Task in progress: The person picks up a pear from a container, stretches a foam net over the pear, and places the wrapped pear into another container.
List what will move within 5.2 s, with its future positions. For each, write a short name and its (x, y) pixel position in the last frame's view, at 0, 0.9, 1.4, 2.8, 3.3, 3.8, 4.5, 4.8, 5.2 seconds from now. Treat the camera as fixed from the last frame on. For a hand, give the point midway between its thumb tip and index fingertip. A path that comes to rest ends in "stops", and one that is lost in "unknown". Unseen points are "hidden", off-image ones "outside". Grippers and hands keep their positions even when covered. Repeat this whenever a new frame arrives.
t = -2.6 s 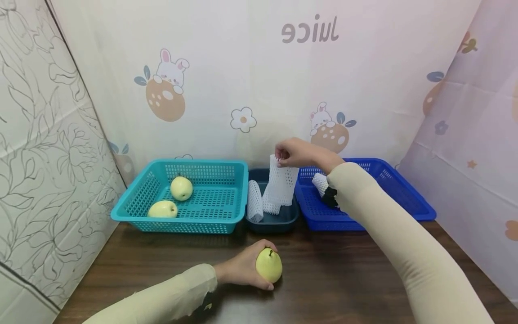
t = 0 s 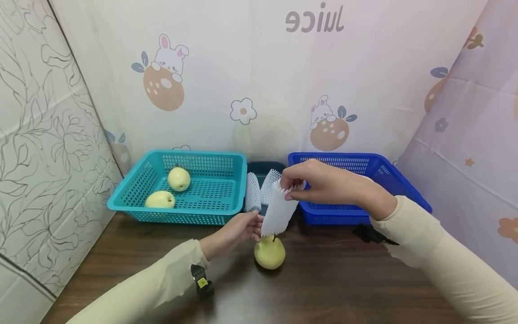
white foam net: (278, 211) (269, 209) (259, 192) (265, 197) (264, 208) (268, 210) (271, 228) (271, 232) (271, 237)
left hand: (271, 218) (277, 212) (269, 194) (266, 196) (273, 201) (272, 203) (269, 223) (267, 226) (266, 232)
right hand: (293, 198) (282, 202) (296, 179) (284, 193) (282, 194) (284, 197) (289, 222) (290, 227) (292, 234)

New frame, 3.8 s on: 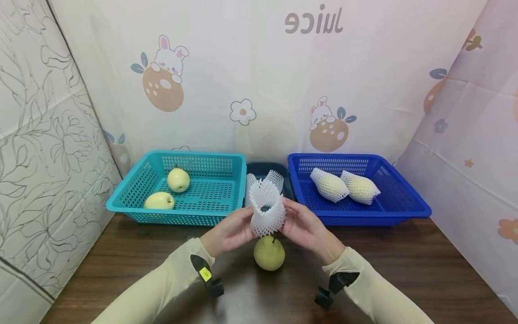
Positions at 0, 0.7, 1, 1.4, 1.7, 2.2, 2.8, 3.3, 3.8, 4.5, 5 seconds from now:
yellow pear: (269, 253) (269, 253) (269, 253) (269, 253) (269, 253) (269, 253) (269, 253) (271, 254) (269, 254) (268, 241) (268, 238)
white foam net: (267, 211) (270, 229) (271, 233) (271, 238) (272, 241) (271, 244) (273, 246) (271, 245) (270, 246) (270, 233) (268, 231)
left hand: (271, 204) (269, 224) (267, 227) (265, 233) (264, 235) (262, 238) (262, 237) (260, 237) (263, 244) (261, 228) (261, 233)
right hand: (284, 198) (289, 223) (289, 228) (291, 235) (292, 240) (292, 244) (293, 249) (292, 250) (289, 255) (286, 240) (284, 235)

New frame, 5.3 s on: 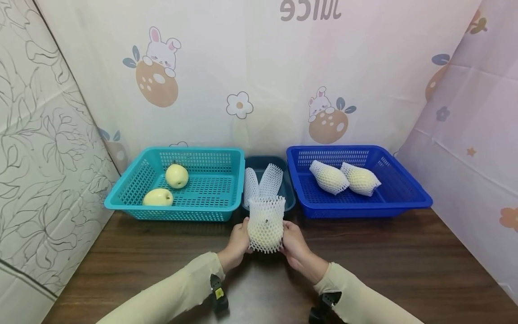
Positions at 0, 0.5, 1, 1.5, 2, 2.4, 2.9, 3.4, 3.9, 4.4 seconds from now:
yellow pear: (265, 231) (265, 229) (266, 228) (265, 227) (265, 227) (266, 230) (268, 231) (288, 198) (322, 160) (324, 173)
white foam net: (266, 225) (265, 224) (266, 222) (263, 222) (264, 222) (266, 224) (267, 225) (286, 191) (320, 155) (321, 169)
left hand: (260, 226) (263, 225) (264, 225) (270, 227) stops
right hand: (282, 224) (281, 221) (279, 222) (284, 218) (275, 220) (272, 230) (273, 232) (295, 199) (330, 161) (335, 174)

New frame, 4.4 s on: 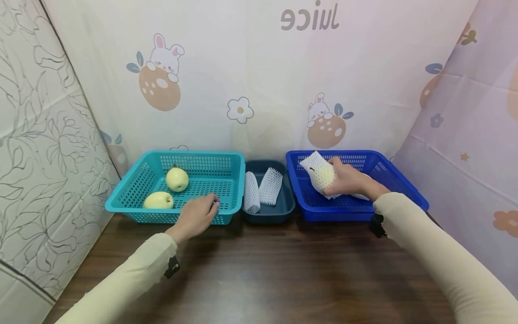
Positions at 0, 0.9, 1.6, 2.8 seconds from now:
yellow pear: (323, 176) (317, 194) (320, 195) (326, 196)
white foam net: (320, 173) (314, 193) (316, 192) (321, 192)
right hand: (334, 178) (331, 197) (330, 195) (317, 204)

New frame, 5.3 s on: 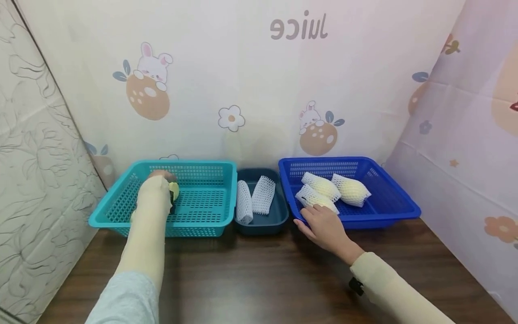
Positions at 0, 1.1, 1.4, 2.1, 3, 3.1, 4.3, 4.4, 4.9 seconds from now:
yellow pear: (172, 190) (169, 187) (173, 182) (206, 203) (253, 250) (256, 252) (259, 259) stops
left hand: (175, 182) (176, 180) (183, 178) (215, 204) (265, 253) (267, 255) (270, 263) stops

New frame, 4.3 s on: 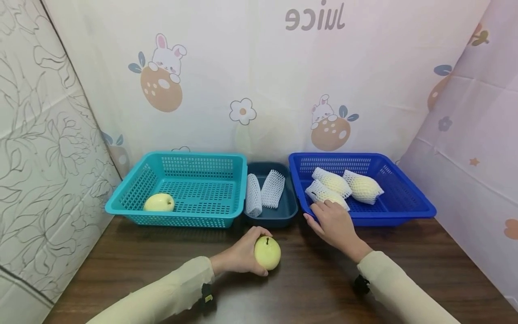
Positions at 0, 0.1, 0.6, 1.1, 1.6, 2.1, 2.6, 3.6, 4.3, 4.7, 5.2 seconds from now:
white foam net: (253, 195) (253, 195) (253, 195) (253, 195) (253, 195) (253, 195) (252, 196) (259, 184) (275, 166) (273, 182) (278, 202)
right hand: (319, 216) (318, 217) (318, 217) (309, 188) (285, 162) (269, 169) (259, 183) (268, 173) (287, 153) (289, 166) (295, 188)

